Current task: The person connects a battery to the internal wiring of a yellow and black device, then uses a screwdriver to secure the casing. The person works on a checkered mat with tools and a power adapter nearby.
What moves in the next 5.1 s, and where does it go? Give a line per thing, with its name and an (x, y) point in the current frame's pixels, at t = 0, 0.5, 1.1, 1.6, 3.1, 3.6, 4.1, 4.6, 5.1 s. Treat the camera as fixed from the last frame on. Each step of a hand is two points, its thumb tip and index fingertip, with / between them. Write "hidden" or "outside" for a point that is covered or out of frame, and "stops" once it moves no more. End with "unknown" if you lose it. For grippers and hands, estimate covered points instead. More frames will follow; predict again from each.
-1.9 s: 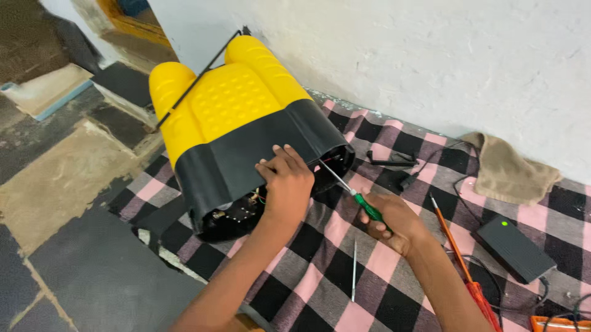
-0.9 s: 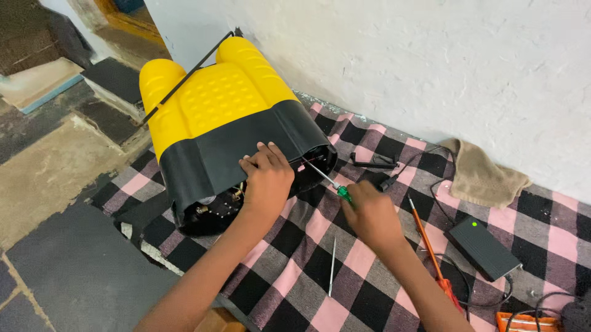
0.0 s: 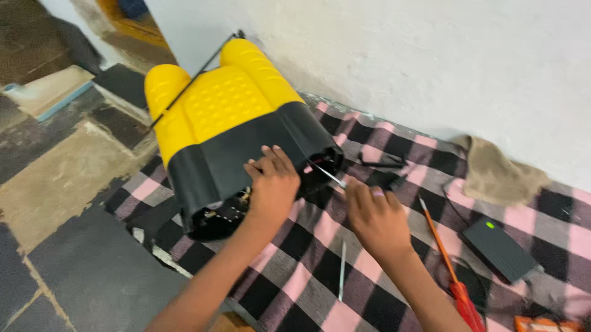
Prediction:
green-handled screwdriver: (348, 189) (341, 194) (337, 200) (345, 196) (344, 199) (354, 200) (339, 194) (340, 189) (341, 189)
left hand: (278, 173)/(275, 146) (281, 171)/(277, 147) (278, 173)/(277, 147) (281, 172)/(279, 148) (279, 175)/(278, 151) (284, 174)/(281, 149) (333, 186)/(345, 176) (334, 177)/(339, 172) (275, 193)/(257, 151)
right hand: (358, 202)/(363, 197) (346, 207)/(351, 196) (337, 210)/(343, 203) (345, 204)/(349, 204) (346, 209)/(355, 202) (348, 204)/(349, 202) (343, 210)/(350, 196) (340, 205)/(348, 188) (343, 197)/(343, 188)

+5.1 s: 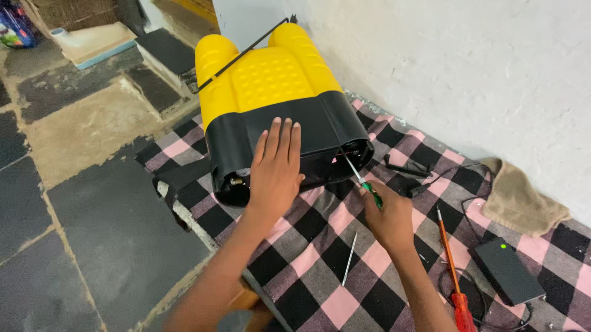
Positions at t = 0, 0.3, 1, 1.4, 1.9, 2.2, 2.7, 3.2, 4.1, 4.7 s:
green-handled screwdriver: (364, 184) (364, 184) (365, 183) (362, 187) (365, 186) (367, 189) (365, 188) (356, 193) (340, 212) (298, 202)
left hand: (301, 176)/(293, 132) (298, 169)/(298, 131) (299, 165)/(298, 132) (299, 166)/(299, 133) (302, 168)/(300, 136) (302, 169)/(299, 139) (302, 167)/(299, 139) (301, 171)/(299, 140) (297, 169)/(303, 139) (289, 156)/(300, 136)
right hand: (365, 190)/(365, 182) (363, 194)/(372, 181) (361, 188)/(372, 187) (355, 192)/(365, 186) (365, 188)/(366, 195) (361, 197)/(370, 185) (369, 189)/(370, 188) (354, 200)/(362, 192) (320, 204)/(325, 201) (279, 211)/(304, 185)

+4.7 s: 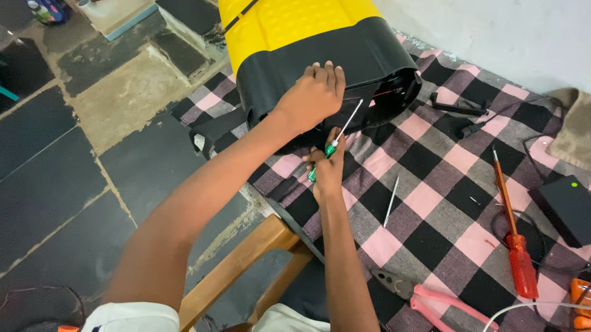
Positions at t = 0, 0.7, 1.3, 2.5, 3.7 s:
green-handled screwdriver: (332, 147) (348, 155) (345, 152) (329, 150) (344, 157)
yellow and black sprayer tank: (314, 46) (317, 48) (321, 48) (347, 49) (321, 74)
left hand: (322, 93)/(334, 67) (322, 93)/(335, 67) (335, 116)/(338, 69) (351, 103)/(343, 71) (317, 94)/(317, 99)
right hand: (312, 156)/(338, 129) (329, 154)/(347, 136) (326, 155)/(344, 134) (316, 152)/(338, 130) (334, 150)/(337, 142)

